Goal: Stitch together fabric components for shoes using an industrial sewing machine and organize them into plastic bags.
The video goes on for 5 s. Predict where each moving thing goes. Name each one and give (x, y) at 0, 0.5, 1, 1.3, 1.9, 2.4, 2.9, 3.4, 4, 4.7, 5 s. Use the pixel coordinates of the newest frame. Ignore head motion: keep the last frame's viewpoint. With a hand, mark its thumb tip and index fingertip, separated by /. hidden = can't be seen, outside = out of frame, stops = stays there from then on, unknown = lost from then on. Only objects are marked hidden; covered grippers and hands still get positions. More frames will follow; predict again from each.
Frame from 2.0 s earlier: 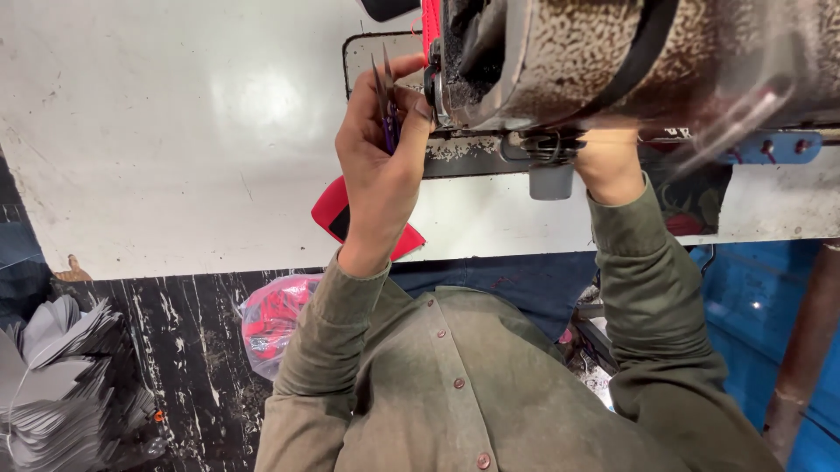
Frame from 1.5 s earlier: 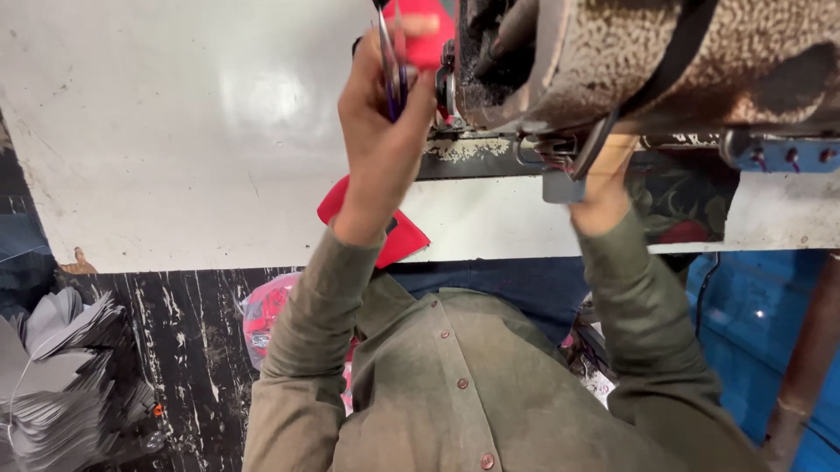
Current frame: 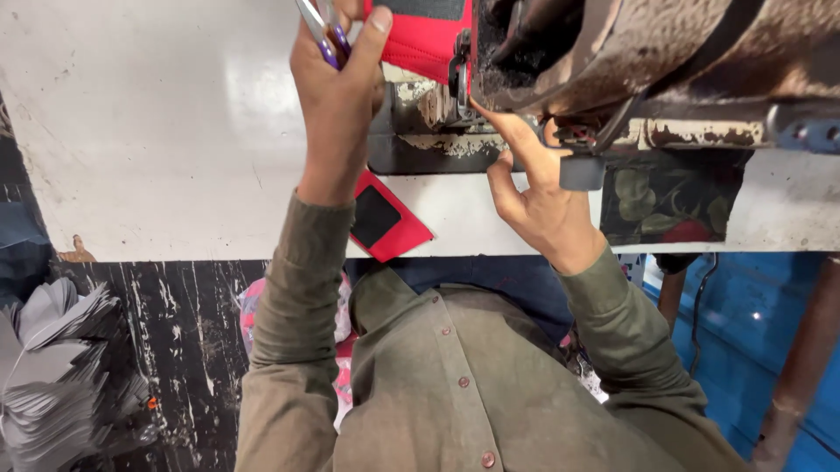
purple-handled thread snips: (324, 29) (345, 14) (385, 218) (389, 215) (405, 215) (405, 177) (400, 141) (398, 111) (400, 57) (332, 190) (380, 235)
red fabric piece with black patch: (417, 20) (426, 27) (392, 155) (394, 149) (401, 146) (402, 112) (399, 75) (393, 56) (392, 6) (386, 42) (386, 42)
left hand: (376, 12)/(366, 16) outside/(356, 28) (435, 197)/(425, 174) (437, 190)/(427, 166) (442, 185)/(433, 157) (445, 149)/(435, 115) (446, 113)/(442, 86) (439, 95)/(439, 56) (442, 48)/(441, 16) (355, 168)/(338, 138) (385, 226)/(360, 189)
right hand: (505, 153)/(485, 102) (507, 154)/(482, 98) (508, 156)/(480, 96) (510, 160)/(482, 104) (512, 164)/(520, 109) (541, 180)/(551, 141) (548, 171)/(566, 140) (652, 168)/(679, 116) (600, 224)/(615, 186) (420, 216)/(431, 202) (413, 226)/(427, 201)

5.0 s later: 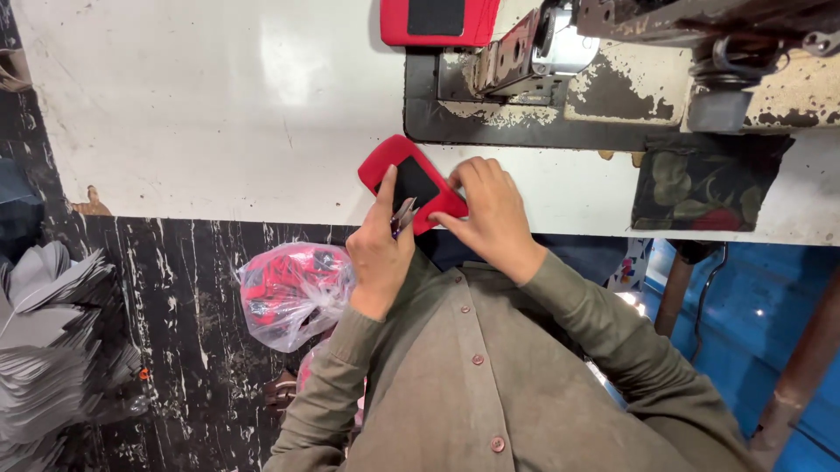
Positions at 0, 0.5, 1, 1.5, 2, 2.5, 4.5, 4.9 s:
purple-handled thread snips: (402, 216) (416, 173) (447, 116) (447, 107) (450, 95) (449, 90) hidden (393, 64)
red fabric piece with black patch: (411, 185) (418, 99) (459, 45) (459, 36) (462, 33) (456, 31) (462, 16) (459, 94)
left hand: (407, 207)/(386, 167) (471, 141)/(457, 110) (503, 90)/(494, 74) (502, 75)/(493, 56) (503, 58)/(496, 42) (499, 54)/(494, 39) unknown
right hand: (436, 209)/(454, 184) (574, 110)/(590, 76) (558, 127)/(550, 80) (562, 135)/(546, 73) (554, 130)/(585, 82) (562, 95)/(556, 117) (568, 67)/(548, 77) (488, 162)/(479, 163)

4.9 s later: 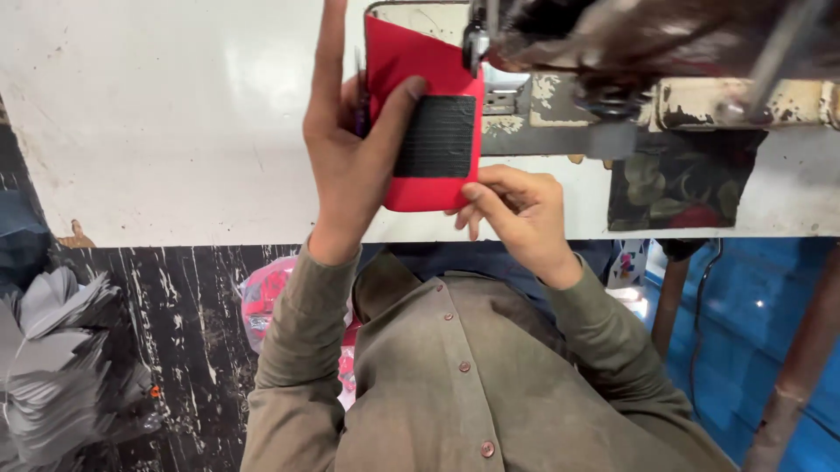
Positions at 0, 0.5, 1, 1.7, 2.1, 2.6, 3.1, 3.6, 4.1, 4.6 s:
purple-handled thread snips: (361, 102) (353, 86) (339, 85) (432, 192) (428, 179) (423, 168) (419, 115) (416, 72) (411, 40) (403, 65)
red fabric piece with black patch: (428, 128) (420, 124) (471, 142) (519, 123) (519, 114) (513, 108) (474, 65) outside (465, 7) outside
left hand: (417, 89)/(340, 3) (401, 69)/(384, 28) (401, 82)/(392, 42) (461, 181)/(446, 131) (458, 163)/(445, 123) (455, 153)/(447, 117) (452, 106)/(446, 68) (454, 64)/(455, 32) (454, 40)/outside (459, 50)/(456, 24)
right hand: (469, 186)/(461, 186) (459, 181)/(445, 186) (530, 162)/(528, 163) (512, 162)/(535, 128) (515, 150)/(546, 112) (516, 140)/(553, 106) (517, 97)/(522, 85) (543, 83)/(535, 55) (537, 89)/(531, 59) (511, 121)/(493, 79)

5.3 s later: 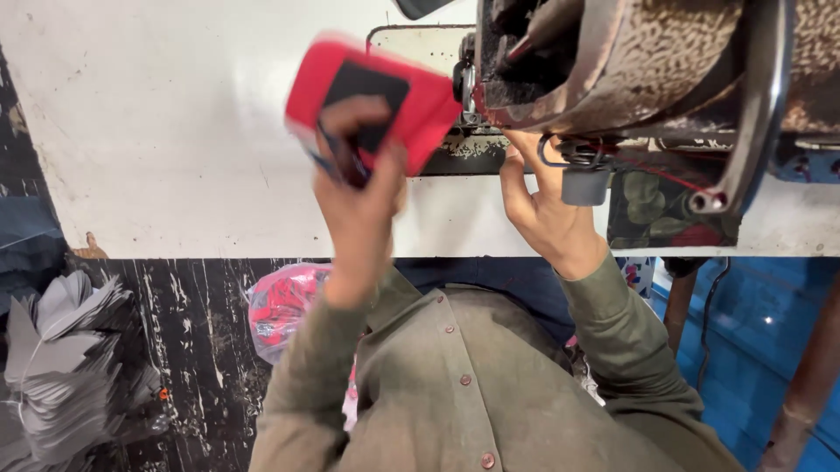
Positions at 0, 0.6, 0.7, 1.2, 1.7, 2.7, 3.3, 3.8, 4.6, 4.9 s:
purple-handled thread snips: (339, 157) (402, 202) (398, 198) (404, 184) (401, 151) (419, 127) (418, 164) (416, 194) (411, 199) (411, 171)
red fabric piece with black patch: (367, 105) (390, 140) (389, 138) (393, 124) (390, 93) (392, 77) (442, 49) (531, 149) (524, 144) (500, 131)
left hand: (403, 141)/(382, 108) (444, 175)/(429, 149) (440, 172)/(427, 146) (449, 157)/(437, 127) (446, 126)/(437, 96) (445, 105)/(437, 64) (414, 55)/(425, 23) (451, 174)/(453, 130) (444, 180)/(446, 150) (446, 155)/(447, 126)
right hand: (515, 153)/(502, 122) (496, 151)/(487, 132) (497, 145)/(479, 131) (513, 142)/(511, 127) (504, 158)/(483, 113) (507, 163)/(489, 115) (506, 177)/(513, 154) (565, 158)/(612, 127) (540, 159)/(564, 133) (549, 141)/(571, 118)

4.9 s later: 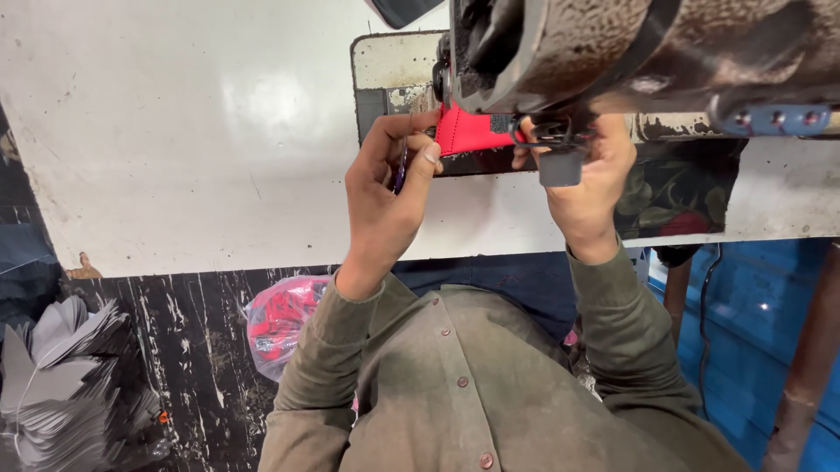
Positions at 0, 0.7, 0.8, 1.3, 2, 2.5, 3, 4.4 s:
purple-handled thread snips: (400, 168) (396, 107) (400, 107) (379, 72) (372, 77) (374, 74) (378, 77) (397, 214)
red fabric piece with black patch: (486, 125) (442, 16) (440, 16) (418, 14) (405, 13) (402, 8) (401, 12) (380, 155)
left hand: (433, 151)/(433, 122) (436, 98)/(432, 73) (438, 96)/(433, 71) (425, 60)/(420, 32) (425, 73)/(421, 55) (432, 61)/(425, 45) (431, 59)/(423, 42) (439, 181)/(426, 148)
right hand: (535, 132)/(555, 109) (554, 106)/(559, 71) (564, 100)/(568, 63) (525, 120)/(534, 81) (488, 151)/(473, 100) (501, 150)/(473, 93) stops

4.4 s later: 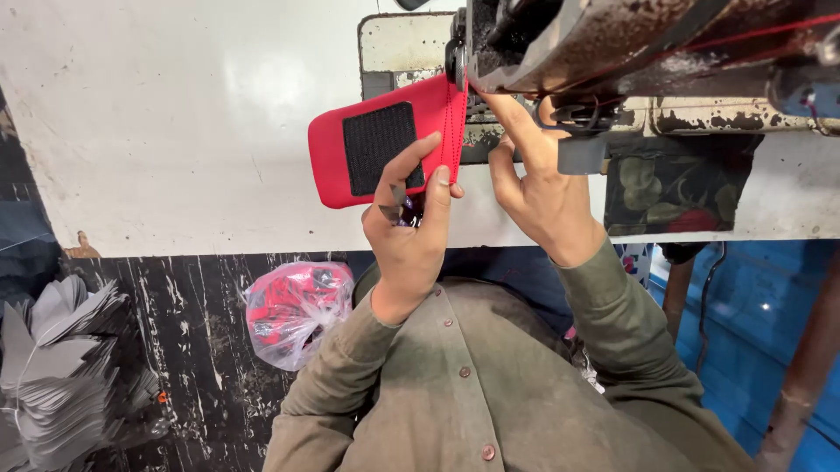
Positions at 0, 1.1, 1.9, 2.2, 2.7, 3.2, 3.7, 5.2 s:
purple-handled thread snips: (400, 206) (401, 208) (407, 163) (411, 155) (398, 123) (390, 106) (367, 235) hidden
red fabric piece with black patch: (385, 144) (390, 138) (398, 99) (400, 93) (386, 71) (366, 57) (344, 186) (380, 216)
left hand: (445, 173)/(433, 139) (438, 176)/(425, 147) (448, 127)/(434, 87) (451, 120)/(439, 83) (439, 97)/(436, 67) (413, 85)/(423, 69) (379, 207)/(374, 192) (379, 236)/(343, 225)
right hand: (510, 141)/(484, 85) (514, 142)/(498, 93) (513, 150)/(519, 132) (659, 177)/(692, 124) unknown

